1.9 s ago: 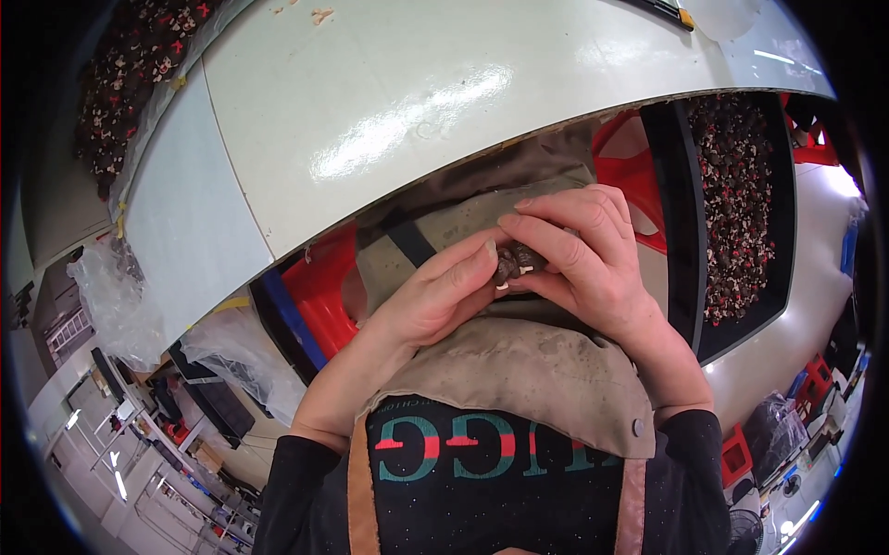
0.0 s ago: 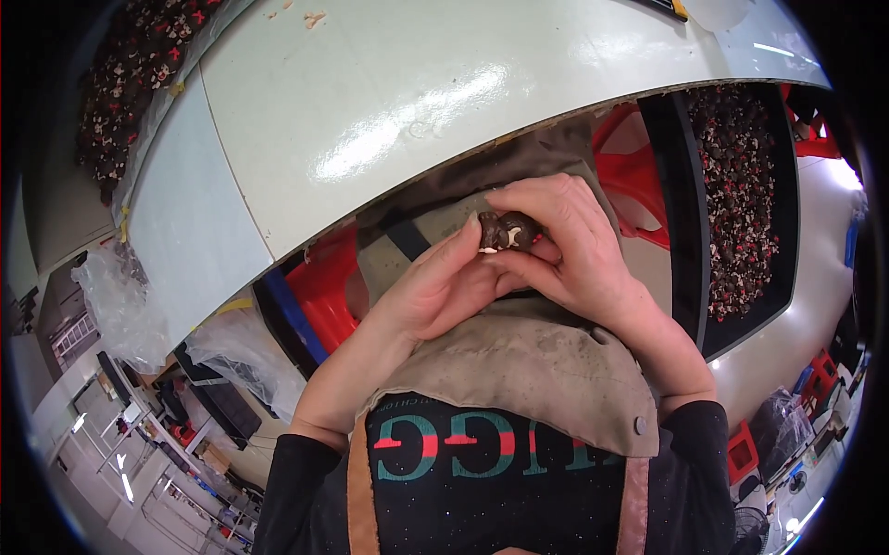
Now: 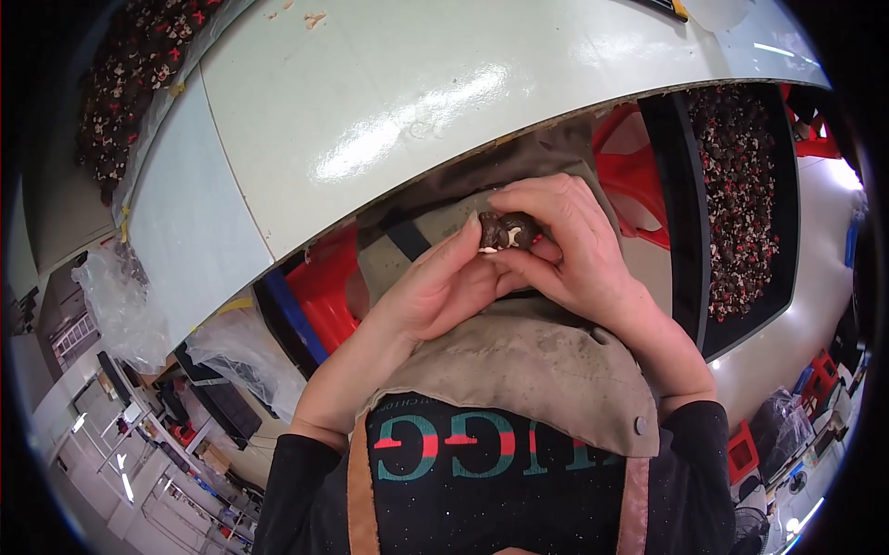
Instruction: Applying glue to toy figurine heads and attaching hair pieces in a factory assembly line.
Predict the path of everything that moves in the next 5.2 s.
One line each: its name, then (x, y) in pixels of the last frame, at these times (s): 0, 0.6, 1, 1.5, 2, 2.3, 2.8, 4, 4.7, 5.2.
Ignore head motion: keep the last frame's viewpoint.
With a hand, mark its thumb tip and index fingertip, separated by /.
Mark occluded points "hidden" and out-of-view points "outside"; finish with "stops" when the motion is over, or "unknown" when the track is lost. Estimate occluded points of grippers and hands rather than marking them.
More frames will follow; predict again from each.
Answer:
brown doll figurine with red bow: (508, 232) (508, 232) (509, 232) (508, 233) (511, 241) (517, 235) (504, 253) (476, 254) (471, 255) (466, 253)
white glue bottle with blue nozzle: (718, 11) (718, 11) (718, 11) (718, 11) (718, 11) (718, 11) (718, 11) (661, 236) (587, 271) (581, 267)
left hand: (460, 212)/(532, 217) (460, 205)/(536, 216) (466, 215)/(536, 217) (501, 241)/(519, 201) (512, 261)/(517, 207) (521, 260)/(523, 204) (518, 283)/(513, 209) (496, 289)/(475, 216) (492, 300)/(473, 217) (487, 293)/(469, 216)
right hand: (500, 259)/(502, 204) (504, 259)/(505, 204) (511, 256)/(505, 200) (547, 233)/(537, 205) (549, 243)/(538, 215) (551, 239)/(543, 212) (769, 144)/(783, 108) (620, 275)/(645, 202) (573, 312)/(600, 256) (570, 304)/(596, 253)

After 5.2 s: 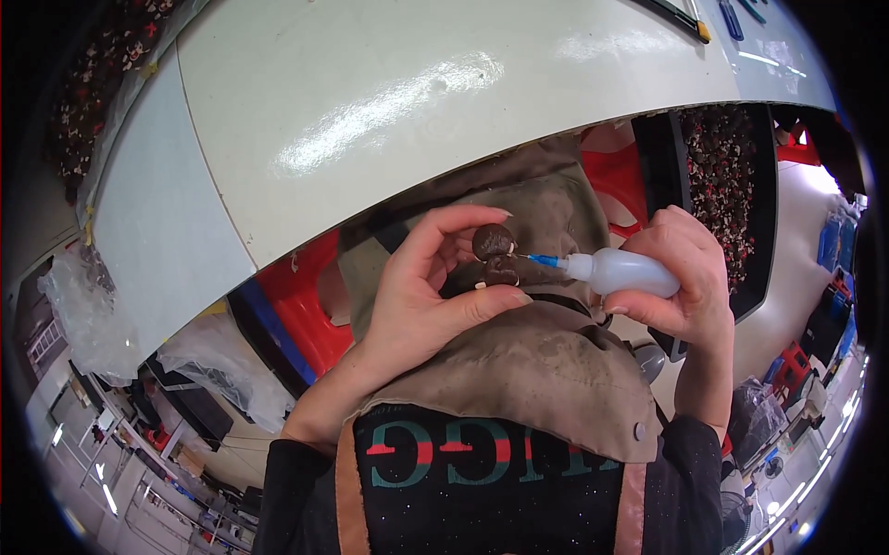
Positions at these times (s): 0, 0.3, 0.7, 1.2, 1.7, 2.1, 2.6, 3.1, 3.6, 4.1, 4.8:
brown doll figurine with red bow: (496, 255) (493, 253) (492, 250) (495, 253) (499, 248) (510, 256) (505, 20) outside (554, 5) outside outside
white glue bottle with blue nozzle: (618, 273) (620, 276) (619, 276) (612, 278) (622, 279) (808, 102) (758, 14) stops
left hand: (518, 301)/(499, 215) (518, 298)/(497, 212) (517, 297)/(492, 210) (515, 300)/(494, 211) (518, 297)/(500, 210) (510, 275)/(527, 211) outside/(526, 10) outside outside/(566, 9) outside/(597, 10) outside/(574, 14)
right hand: (602, 310)/(629, 258) (603, 313)/(636, 259) (602, 314)/(637, 262) (595, 316)/(630, 264) (611, 312)/(647, 264) (790, 97)/(787, 74) unknown

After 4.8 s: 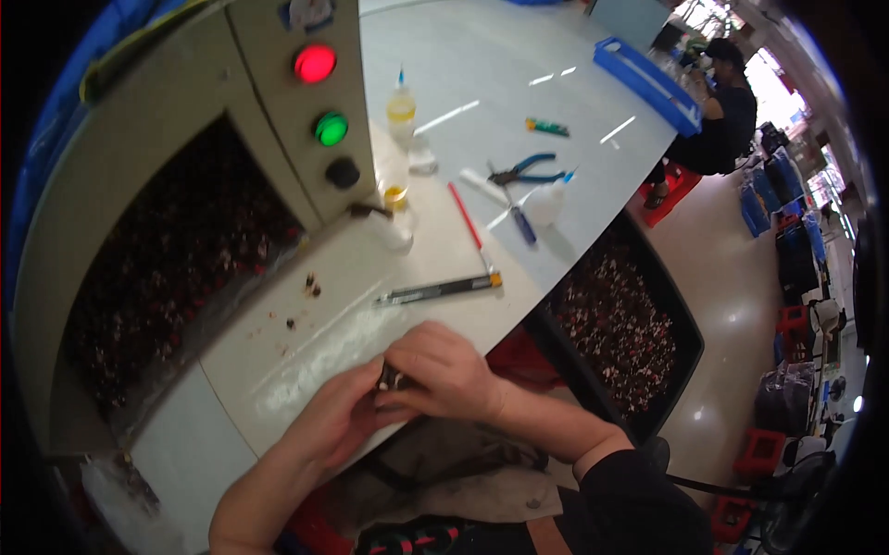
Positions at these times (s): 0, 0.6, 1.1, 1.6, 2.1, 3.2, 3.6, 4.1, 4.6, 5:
brown doll figurine with red bow: (390, 376) (399, 390) (401, 387) (400, 388) (401, 387) (397, 389) (396, 384) (398, 397) (423, 472) (431, 473)
right hand: (384, 405)/(393, 364) (386, 406)/(394, 370) (384, 406)/(394, 366) (383, 409)/(391, 367) (384, 408)/(391, 367) (379, 410)/(387, 370) (384, 399)/(388, 365) (389, 408)/(392, 375) (449, 478)/(414, 455) (457, 471)/(423, 460)

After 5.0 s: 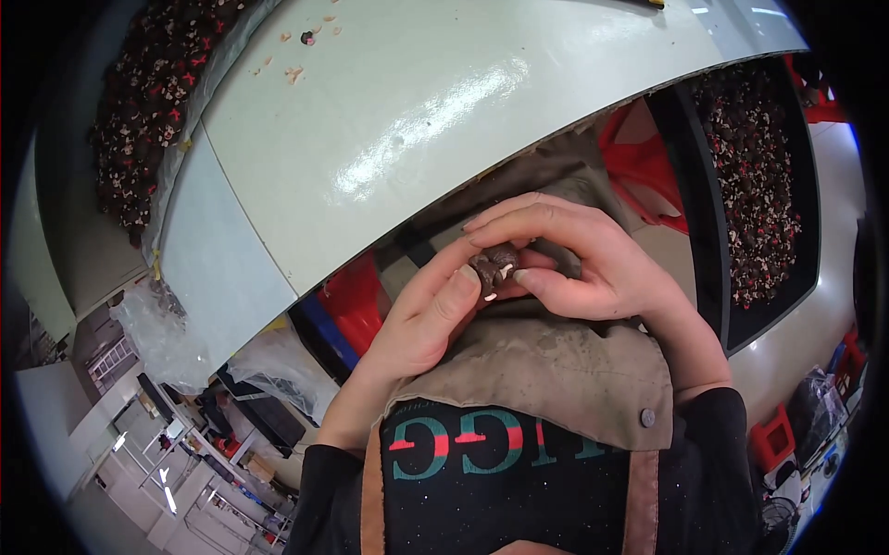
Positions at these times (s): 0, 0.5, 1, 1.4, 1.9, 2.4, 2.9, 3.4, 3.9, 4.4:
brown doll figurine with red bow: (495, 268) (502, 271) (514, 277) (520, 270) (512, 269) (520, 271) (522, 257) (518, 254) (516, 250) (542, 237)
left hand: (464, 267)/(520, 235) (493, 286)/(521, 234) (524, 309)/(518, 238) (534, 302)/(520, 231) (528, 299)/(514, 227) (537, 298)/(529, 226) (537, 296)/(515, 199) (531, 282)/(514, 207) (528, 284)/(510, 209) (542, 274)/(537, 197)
right hand: (539, 275)/(485, 240) (542, 275)/(495, 243) (540, 274)/(517, 251) (544, 268)/(525, 239) (548, 264)/(539, 237) (539, 265)/(525, 227) (541, 260)/(526, 228) (541, 257)/(524, 223) (537, 248)/(519, 220) (555, 243)/(537, 210)

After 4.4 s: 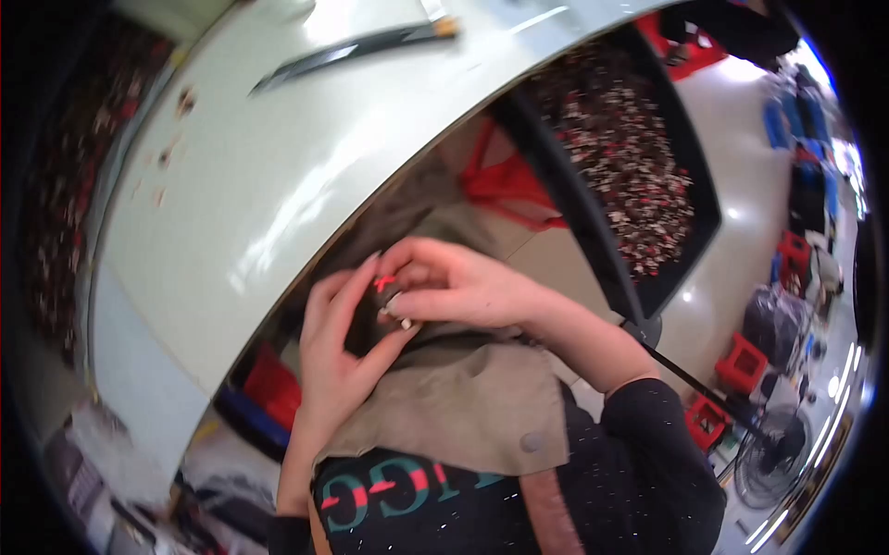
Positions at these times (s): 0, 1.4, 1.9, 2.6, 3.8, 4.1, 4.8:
brown doll figurine with red bow: hidden (69, 187) (324, 343) (355, 328) (362, 331) (368, 329) (372, 332)
left hand: (405, 333)/(375, 266) (77, 185)/(69, 172) (311, 373)/(298, 284) (346, 349)/(336, 284) (332, 339)/(343, 298) (349, 346)/(343, 298) (351, 346)/(353, 301)
right hand: (405, 303)/(384, 275) (280, 235)/(270, 229) (353, 341)/(340, 303) (387, 352)/(379, 323) (391, 356)/(381, 324) stops

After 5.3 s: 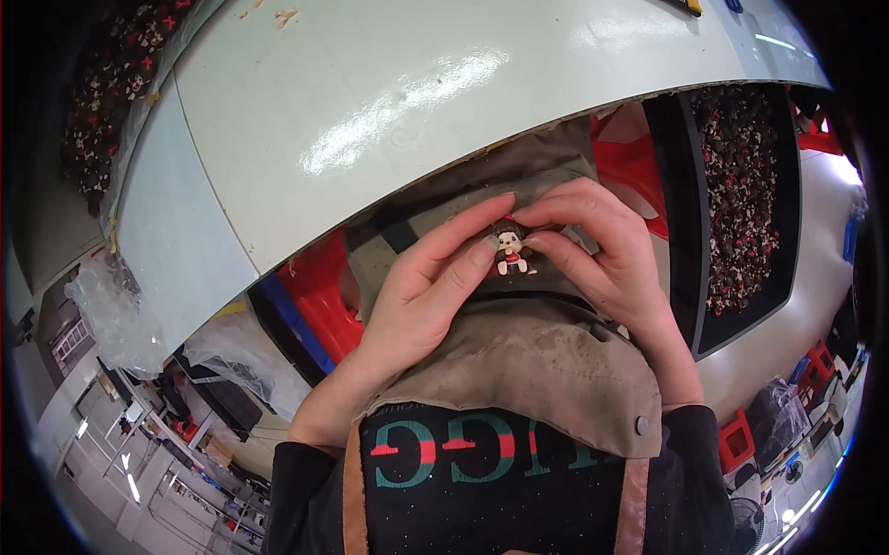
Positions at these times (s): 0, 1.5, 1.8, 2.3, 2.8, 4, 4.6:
brown doll figurine with red bow: (510, 247) (495, 242) (498, 243) (490, 240) (475, 240) (488, 249) (480, 252)
left hand: (485, 246)/(501, 202) (470, 225)/(494, 193) (472, 227)/(495, 192) (462, 230)/(486, 185) (441, 231)/(470, 192) (449, 242)/(483, 194) (467, 262)/(476, 211)
right hand: (538, 241)/(531, 214) (518, 273)/(530, 245) (516, 274)/(528, 248) (566, 246)/(580, 226) (525, 281)/(536, 255) (731, 151)/(702, 148) (735, 110)/(733, 97)

